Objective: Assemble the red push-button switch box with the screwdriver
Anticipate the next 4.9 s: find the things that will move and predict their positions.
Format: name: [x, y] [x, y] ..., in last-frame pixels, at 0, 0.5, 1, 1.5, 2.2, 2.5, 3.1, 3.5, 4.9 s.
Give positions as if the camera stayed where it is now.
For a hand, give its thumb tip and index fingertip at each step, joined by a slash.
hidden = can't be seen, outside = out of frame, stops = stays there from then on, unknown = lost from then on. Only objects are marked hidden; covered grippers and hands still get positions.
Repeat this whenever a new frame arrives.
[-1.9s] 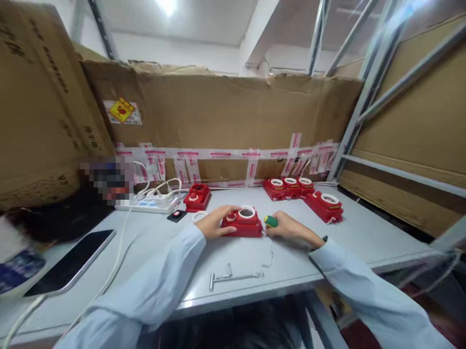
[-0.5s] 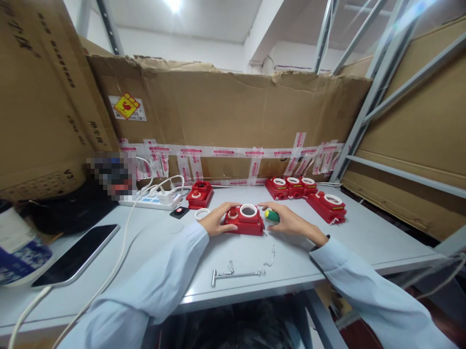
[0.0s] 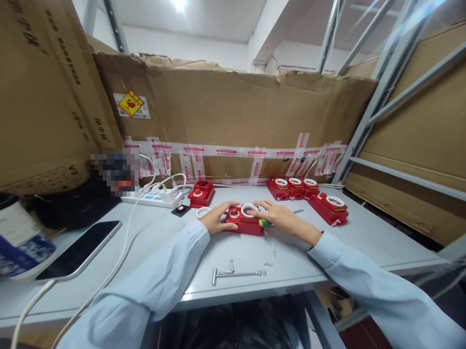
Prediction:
assembled red switch box: [245, 220] [244, 220] [244, 220] [244, 220] [246, 218] [259, 217] [307, 212] [309, 206] [311, 208]
green and yellow screwdriver: [265, 222] [264, 228] [266, 227] [267, 227] [265, 225] [279, 227] [317, 223] [319, 217] [263, 213]
left hand: [238, 228]/[240, 205] [238, 227]/[240, 205] [238, 228]/[240, 205] [238, 227]/[241, 205] [232, 223]/[235, 206] [233, 224]/[238, 203] [231, 227]/[236, 212] [231, 226]/[235, 213] [213, 196]/[198, 179]
right hand: [268, 226]/[249, 213] [268, 229]/[249, 214] [271, 220]/[246, 212] [267, 221]/[249, 215] [266, 230]/[248, 211] [281, 232]/[263, 211] [320, 227]/[312, 205] [319, 222]/[313, 200] [261, 215]/[254, 211]

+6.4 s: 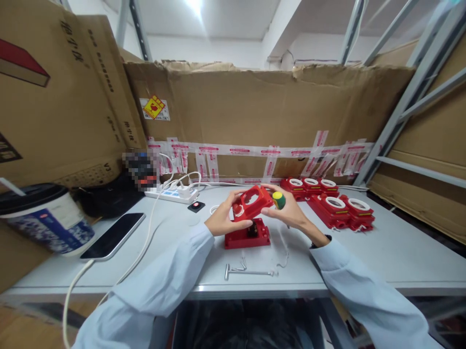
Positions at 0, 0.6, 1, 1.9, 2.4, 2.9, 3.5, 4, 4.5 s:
green and yellow screwdriver: [279, 200] [281, 201] [286, 203] [285, 208] stops
red switch box cover with button: [251, 204] [264, 194] [267, 198] [265, 202] [266, 202] [265, 214] [265, 203] stops
white plastic ring: [214, 210] [218, 210] [252, 195] [253, 201] [254, 202] [256, 206] [251, 202] stops
left hand: [253, 223]/[250, 191] [220, 215]/[218, 207] [250, 203]/[251, 184] [254, 208]/[255, 188] [254, 212]/[258, 189] [253, 216]/[263, 196] [251, 212]/[253, 191] stops
right hand: [261, 212]/[260, 184] [261, 209]/[269, 182] [264, 217]/[270, 183] [262, 221]/[270, 185] [263, 221]/[268, 186] [267, 213]/[262, 196] [263, 224]/[266, 188] stops

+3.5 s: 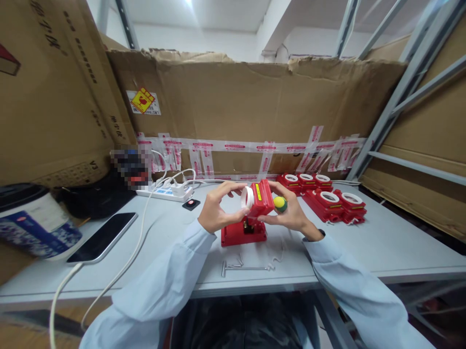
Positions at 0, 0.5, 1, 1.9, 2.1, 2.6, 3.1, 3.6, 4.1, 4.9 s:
red switch box cover with button: [261, 199] [260, 199] [260, 199] [260, 201] [259, 201] [260, 203] [258, 202] [259, 201] [261, 216] [257, 201]
left hand: [247, 208]/[248, 187] [248, 210]/[250, 187] [248, 209]/[250, 186] [250, 205]/[250, 177] [250, 203]/[252, 183] [248, 210]/[255, 186] [249, 208]/[252, 186] [250, 208]/[252, 183] [250, 221]/[256, 194] [248, 198]/[245, 192]
right hand: [259, 220]/[262, 184] [258, 220]/[262, 184] [258, 221]/[262, 184] [258, 216]/[261, 184] [257, 219]/[260, 186] [258, 217]/[260, 186] [256, 220]/[259, 186] [256, 219]/[259, 184] [264, 209]/[257, 204] [255, 216]/[260, 184]

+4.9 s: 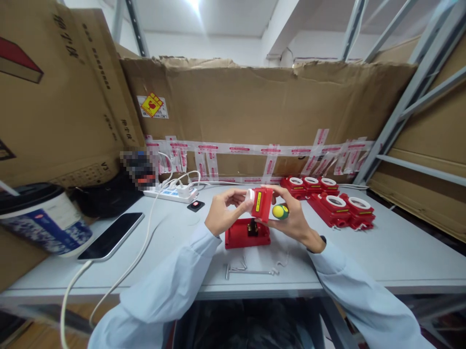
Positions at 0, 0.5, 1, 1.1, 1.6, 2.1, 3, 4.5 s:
green and yellow screwdriver: [280, 211] [276, 220] [274, 226] [276, 222] [287, 211] [287, 211] [286, 212] [285, 226]
red switch box cover with button: [261, 205] [257, 207] [255, 204] [257, 204] [268, 200] [268, 203] [268, 204] [267, 216]
left hand: [253, 201]/[250, 195] [249, 194]/[244, 210] [250, 194]/[244, 211] [251, 196]/[246, 207] [252, 203]/[250, 187] [257, 212]/[254, 185] [256, 217]/[257, 187] [256, 216]/[262, 196]
right hand: [260, 219]/[265, 187] [264, 214]/[262, 197] [266, 215]/[257, 209] [265, 215]/[260, 203] [263, 218]/[274, 184] [260, 224]/[270, 187] [261, 226]/[268, 189] [269, 199]/[268, 212]

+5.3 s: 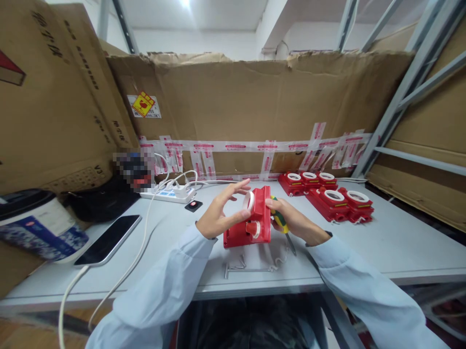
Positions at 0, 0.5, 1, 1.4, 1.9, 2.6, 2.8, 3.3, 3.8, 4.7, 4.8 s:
green and yellow screwdriver: [281, 222] [282, 221] [281, 221] [279, 221] hidden hidden hidden [285, 231] [284, 218] [283, 197] [283, 198]
red switch box cover with button: [261, 213] [260, 214] [259, 216] [257, 217] [271, 220] [272, 221] [277, 220] [267, 217] [271, 216] [258, 199] [257, 200]
white plastic ring: [249, 202] [250, 204] [249, 204] [246, 205] [254, 210] [255, 211] [258, 215] [253, 207] [257, 207] [252, 191] [251, 194]
left hand: [250, 211]/[253, 183] [252, 217]/[257, 193] [249, 209]/[253, 191] [251, 214]/[255, 192] [254, 223]/[262, 203] [256, 226]/[265, 202] [255, 224]/[272, 208] [256, 220]/[258, 197] [255, 220]/[263, 198] [257, 221]/[250, 185] [257, 221]/[252, 186]
right hand: [264, 199]/[267, 214] [264, 201]/[268, 214] [263, 203]/[264, 211] [260, 208]/[261, 213] [267, 192]/[261, 206] unknown

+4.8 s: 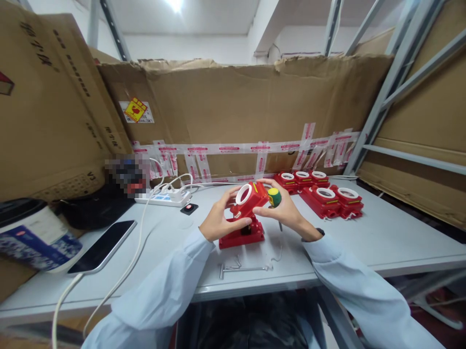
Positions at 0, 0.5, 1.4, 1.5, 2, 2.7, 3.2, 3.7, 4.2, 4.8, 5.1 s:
green and yellow screwdriver: [275, 197] [267, 204] [279, 191] [282, 190] [283, 189] [283, 190] [282, 190] [283, 190] [281, 190] [281, 191] [268, 206]
red switch box cover with button: [250, 200] [242, 210] [254, 185] [256, 184] [257, 183] [257, 183] [256, 184] [258, 184] [256, 185] [255, 186] [241, 206]
white plastic ring: [244, 194] [248, 203] [262, 180] [265, 179] [266, 177] [265, 177] [265, 178] [266, 177] [265, 178] [264, 179] [247, 200]
black square plate with red dot: [189, 208] [189, 208] [192, 203] [206, 197] [244, 217] [246, 218] [246, 218] [246, 218] [246, 218] [246, 218] hidden
clear glass disc: hidden hidden hidden hidden hidden hidden [187, 218] [244, 214] [245, 215] [245, 216] hidden
left hand: [251, 220]/[245, 186] [243, 227]/[246, 196] [197, 207]/[191, 201] [209, 203]/[206, 193] [245, 226]/[246, 213] [238, 220]/[240, 205] [192, 225]/[191, 219] [245, 219]/[249, 201] [245, 223]/[249, 203] [244, 219]/[243, 206] [242, 215]/[240, 188]
right hand: [255, 211]/[257, 182] [254, 222]/[249, 197] [260, 197]/[268, 180] [261, 195]/[269, 179] [263, 193]/[270, 179] [262, 194]/[270, 179] [262, 195]/[269, 179] [263, 194]/[271, 179] [262, 194]/[269, 179] [262, 196]/[269, 180] [252, 219]/[251, 193]

